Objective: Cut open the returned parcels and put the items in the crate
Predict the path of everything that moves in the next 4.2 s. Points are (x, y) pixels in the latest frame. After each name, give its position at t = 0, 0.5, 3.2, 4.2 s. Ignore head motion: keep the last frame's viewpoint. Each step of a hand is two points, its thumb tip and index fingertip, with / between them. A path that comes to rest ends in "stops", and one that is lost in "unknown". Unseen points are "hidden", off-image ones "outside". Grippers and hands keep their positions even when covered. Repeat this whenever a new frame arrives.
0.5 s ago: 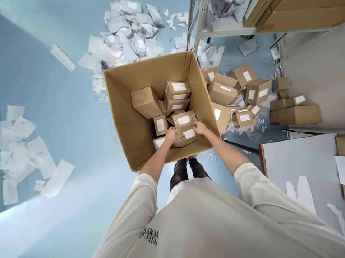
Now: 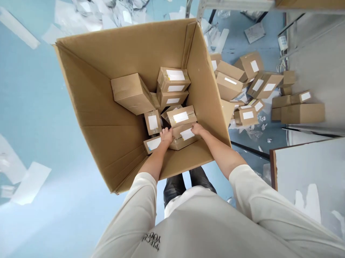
long taped cardboard parcel with white labels: (184, 135) (180, 139) (319, 186) (313, 192)
left hand: (176, 137)/(173, 129) (162, 143)/(160, 135) (342, 191)/(329, 173) (229, 134)/(224, 127)
right hand: (189, 131)/(189, 129) (187, 130)/(188, 121) outside (282, 145)/(278, 139)

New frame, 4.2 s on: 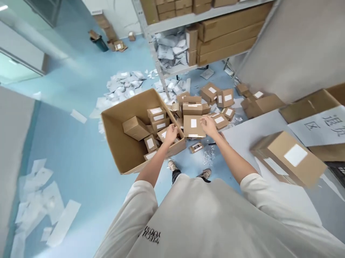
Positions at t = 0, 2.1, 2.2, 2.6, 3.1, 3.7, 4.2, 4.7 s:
medium taped cardboard parcel with a plain side: (164, 134) (152, 129) (149, 124) (139, 100) (213, 103) (251, 132) (262, 136) (262, 137)
left hand: (177, 127)/(176, 125) (146, 136)/(143, 134) (140, 131)/(137, 128) (122, 104)/(119, 99) (197, 104)/(194, 93) (236, 130)/(237, 118) (239, 138)/(241, 129) (231, 137)/(235, 131)
right hand: (201, 123)/(199, 120) (161, 128)/(163, 125) (159, 125)/(162, 123) unknown

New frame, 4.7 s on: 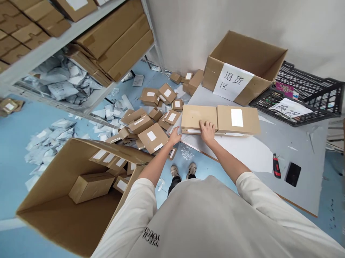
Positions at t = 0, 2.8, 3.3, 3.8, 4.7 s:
small cardboard parcel with white label: hidden (82, 190) (92, 150) (161, 127) (187, 117)
right hand: (201, 131)/(200, 122) (104, 174)/(106, 170) (115, 145)/(121, 127) unknown

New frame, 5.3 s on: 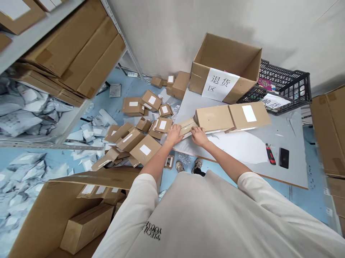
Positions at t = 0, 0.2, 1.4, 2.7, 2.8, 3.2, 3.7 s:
long taped cardboard parcel with white labels: (250, 115) (250, 115) (250, 115) (242, 114) (242, 114) (242, 121) (249, 132)
medium taped cardboard parcel with a plain side: (214, 119) (214, 119) (209, 125) (199, 122) stops
small cardboard parcel with white label: (187, 128) (185, 127) (181, 121) stops
left hand: (183, 135)/(181, 127) (179, 131)/(176, 127) (191, 139)/(198, 130) (234, 131)/(235, 123) (233, 131)/(234, 123) (231, 134)/(232, 124) (234, 142)/(235, 130)
right hand: (192, 136)/(190, 132) (192, 136)/(189, 131) (208, 146)/(201, 133) (255, 124)/(258, 117) (255, 123)/(258, 117) (257, 134)/(258, 129) (268, 151)/(270, 144)

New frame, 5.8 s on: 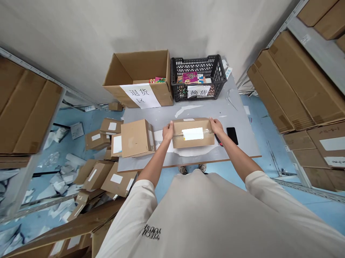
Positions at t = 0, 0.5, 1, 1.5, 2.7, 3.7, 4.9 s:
long taped cardboard parcel with white labels: (193, 133) (191, 132) (191, 132) (191, 129) (192, 128) (196, 126) (177, 127)
left hand: (172, 121)/(173, 122) (173, 132)/(172, 133) (173, 119)/(169, 119) (170, 123)/(168, 125) (174, 130)/(169, 126) (178, 129)/(174, 122) (172, 130)/(172, 122)
right hand: (209, 117)/(209, 122) (207, 129)/(209, 131) (207, 118)/(208, 117) unknown

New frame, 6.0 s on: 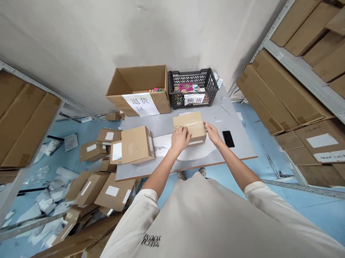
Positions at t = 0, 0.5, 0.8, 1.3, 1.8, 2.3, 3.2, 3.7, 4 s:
long taped cardboard parcel with white labels: (189, 128) (174, 131) (174, 132) (187, 134) stops
red and black utility knife: (216, 142) (216, 142) (216, 142) (215, 140) (215, 138) (220, 127) (178, 132) (184, 132) (201, 129)
left hand: (190, 134)/(190, 129) (167, 135)/(166, 129) (164, 136)/(162, 130) (171, 143)/(171, 136) (176, 144)/(177, 139) stops

